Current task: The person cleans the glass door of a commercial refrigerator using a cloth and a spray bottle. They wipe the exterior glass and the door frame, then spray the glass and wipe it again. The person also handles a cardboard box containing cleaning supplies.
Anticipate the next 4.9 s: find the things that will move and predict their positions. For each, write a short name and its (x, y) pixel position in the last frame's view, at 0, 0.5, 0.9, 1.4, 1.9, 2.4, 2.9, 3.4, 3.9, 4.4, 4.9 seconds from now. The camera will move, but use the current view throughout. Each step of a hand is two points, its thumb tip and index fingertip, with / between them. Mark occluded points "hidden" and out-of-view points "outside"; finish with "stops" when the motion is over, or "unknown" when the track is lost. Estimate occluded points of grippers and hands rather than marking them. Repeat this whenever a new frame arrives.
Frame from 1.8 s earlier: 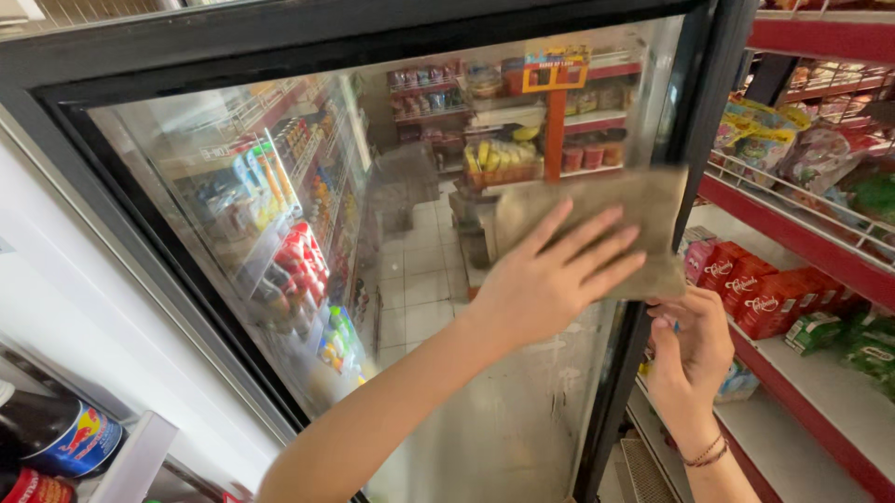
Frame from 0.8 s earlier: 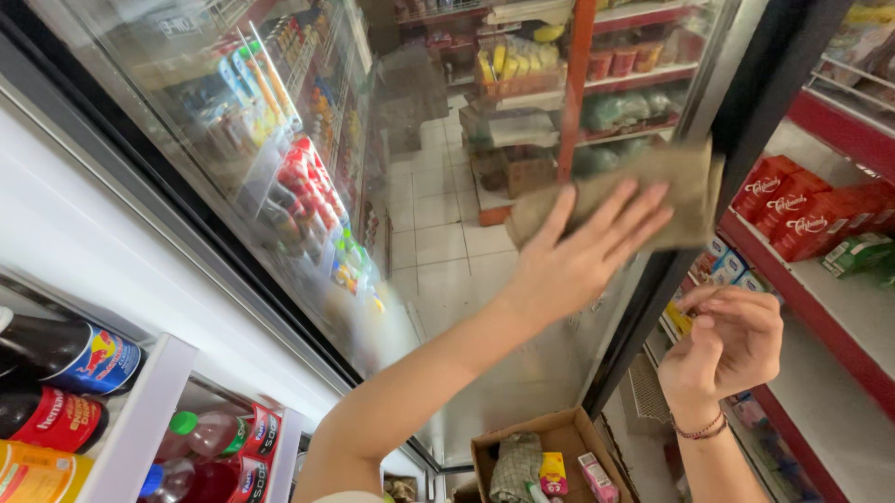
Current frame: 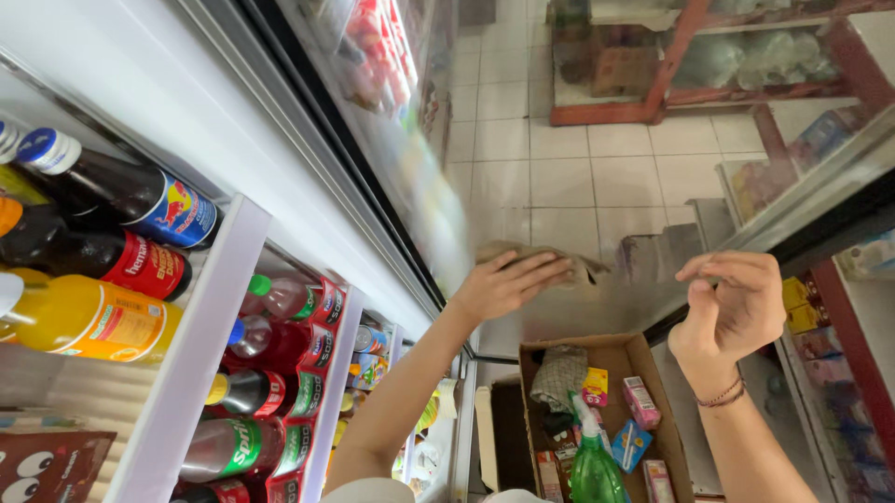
beige cleaning cloth: (543, 265) (444, 311) (365, 167) (381, 345) (433, 333) (494, 314) (623, 316) (578, 352) (605, 339) (607, 301) (514, 310)
left hand: (547, 275)/(582, 258) (456, 319)/(472, 296) (391, 219)/(383, 181) (389, 353)/(408, 331) (432, 341)/(456, 324) (507, 333)/(537, 317) (629, 350)/(664, 334) (583, 377)/(597, 356) (621, 363)/(650, 342) (615, 335)/(645, 318) (525, 334)/(541, 315)
right hand: (704, 272)/(705, 270) (568, 298)/(575, 297) (529, 312)/(531, 306) (507, 344)/(506, 340) (539, 386)/(538, 381) (584, 418)/(583, 413) (640, 438)/(639, 431) (649, 451)/(648, 444) (617, 452)/(614, 446) (608, 426)/(607, 421) (591, 438)/(588, 431)

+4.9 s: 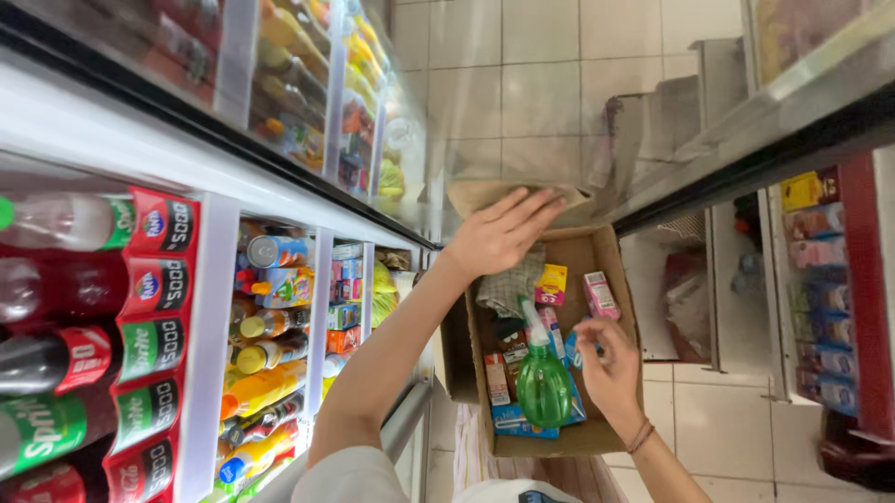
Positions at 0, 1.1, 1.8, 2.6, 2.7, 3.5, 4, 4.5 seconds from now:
beige cleaning cloth: (517, 200) (211, 31) hidden hidden outside (102, 1) outside outside
left hand: (527, 227)/(546, 206) (267, 94)/(205, 34) unknown
right hand: (581, 338)/(580, 331) (456, 319)/(450, 314) outside outside outside outside (129, 102)/(97, 93) (134, 174)/(109, 169)

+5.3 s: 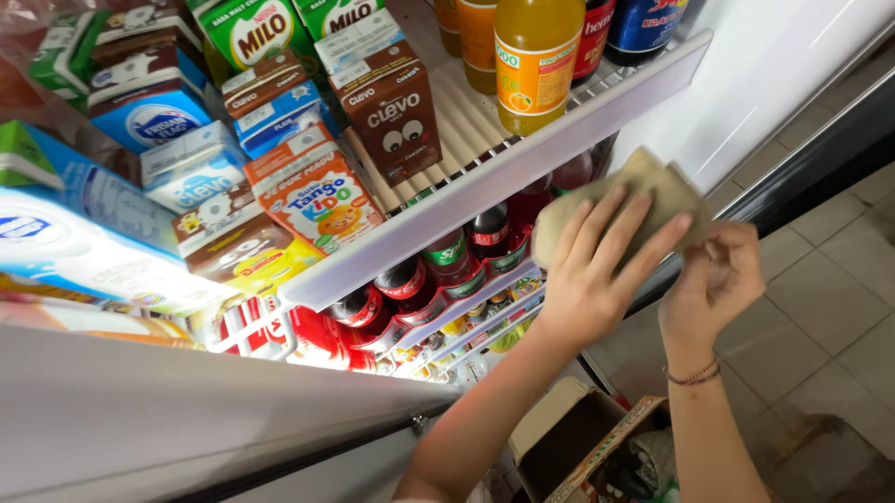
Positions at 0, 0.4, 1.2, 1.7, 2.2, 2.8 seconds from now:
beige cleaning cloth: (622, 212) (481, 311) (469, 329) (409, 359) (579, 262) (602, 324)
left hand: (644, 262)/(675, 223) (500, 329)/(511, 299) (500, 328)/(501, 302) (438, 372)/(409, 351) (575, 298)/(573, 259) (608, 333)/(591, 295)
right hand: (693, 238)/(692, 237) (619, 307)/(618, 298) (569, 339)/(564, 329) (534, 353)/(528, 344) (560, 383)/(557, 373) (594, 438)/(594, 427)

